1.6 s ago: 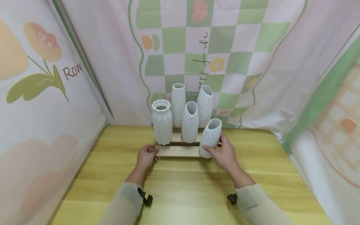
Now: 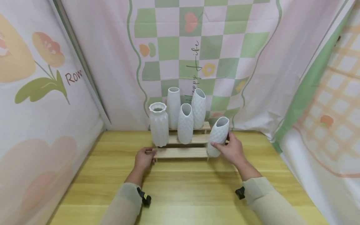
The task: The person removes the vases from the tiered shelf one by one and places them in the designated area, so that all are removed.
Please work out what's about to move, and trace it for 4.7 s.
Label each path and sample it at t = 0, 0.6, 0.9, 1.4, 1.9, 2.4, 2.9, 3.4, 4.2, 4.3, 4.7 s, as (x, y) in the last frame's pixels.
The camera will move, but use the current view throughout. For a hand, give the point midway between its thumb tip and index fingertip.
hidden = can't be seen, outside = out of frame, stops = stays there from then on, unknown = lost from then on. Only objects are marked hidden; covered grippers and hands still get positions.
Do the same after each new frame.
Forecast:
white diamond-textured vase: (218, 137) (226, 133) (227, 131) stops
right hand: (224, 137) (233, 133) (234, 131) (236, 132) (237, 132) (236, 131) (237, 130) (242, 128) (227, 129) (224, 130) (214, 130)

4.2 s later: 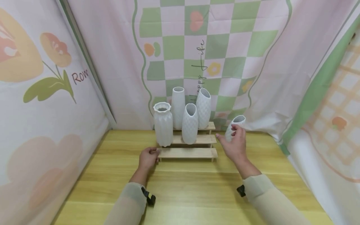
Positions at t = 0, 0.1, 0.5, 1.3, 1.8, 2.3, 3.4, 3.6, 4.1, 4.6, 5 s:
white diamond-textured vase: (190, 124) (190, 124) (190, 124) (190, 124) (190, 124) (191, 124) (195, 127) (196, 128) (203, 130) (208, 134) (213, 134)
right hand: (232, 130) (229, 130) (219, 130) (204, 128) (198, 127) (197, 126) (202, 130) (203, 131) (210, 134) (215, 137) (220, 138)

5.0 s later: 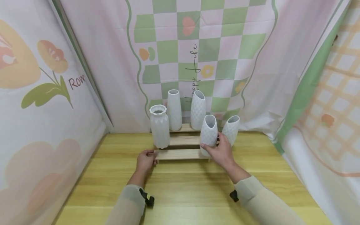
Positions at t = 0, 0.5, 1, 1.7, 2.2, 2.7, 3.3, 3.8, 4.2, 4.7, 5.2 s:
white diamond-textured vase: (209, 135) (214, 136) (219, 137) (228, 139) (234, 139) (239, 139) (242, 139) (245, 138) (247, 137) stops
right hand: (216, 138) (222, 138) (227, 140) (235, 141) (241, 141) (246, 142) (249, 141) (252, 141) stops

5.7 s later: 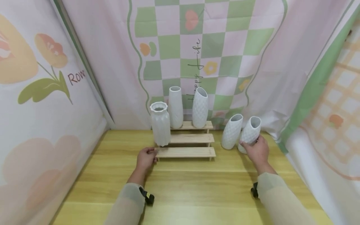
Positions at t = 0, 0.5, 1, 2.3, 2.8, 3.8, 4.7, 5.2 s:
right hand: (256, 139) (256, 138) (257, 138) (247, 135) (236, 133) (210, 132) (192, 132) (184, 131)

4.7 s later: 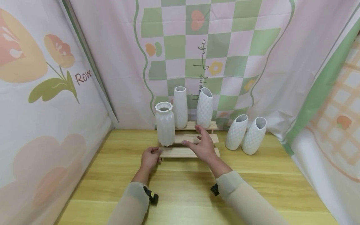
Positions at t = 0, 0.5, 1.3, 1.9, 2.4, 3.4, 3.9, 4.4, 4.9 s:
white ribbed vase with scalloped rim: (165, 124) (165, 124) (165, 124) (165, 124) (166, 125) (166, 125) (174, 128) (184, 129) (194, 131)
right hand: (197, 133) (189, 131) (178, 127) (173, 127) (172, 126) (173, 127) (179, 130) (191, 132) (200, 134)

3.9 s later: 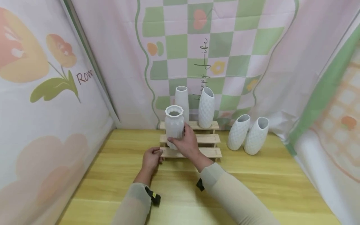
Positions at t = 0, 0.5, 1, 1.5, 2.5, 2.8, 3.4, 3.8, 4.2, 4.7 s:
white ribbed vase with scalloped rim: (175, 128) (186, 129) (196, 131) (207, 134) (229, 139) (234, 139) (237, 142) stops
right hand: (181, 130) (192, 132) (202, 134) (212, 137) (236, 142) (241, 142) (245, 144) (245, 145) stops

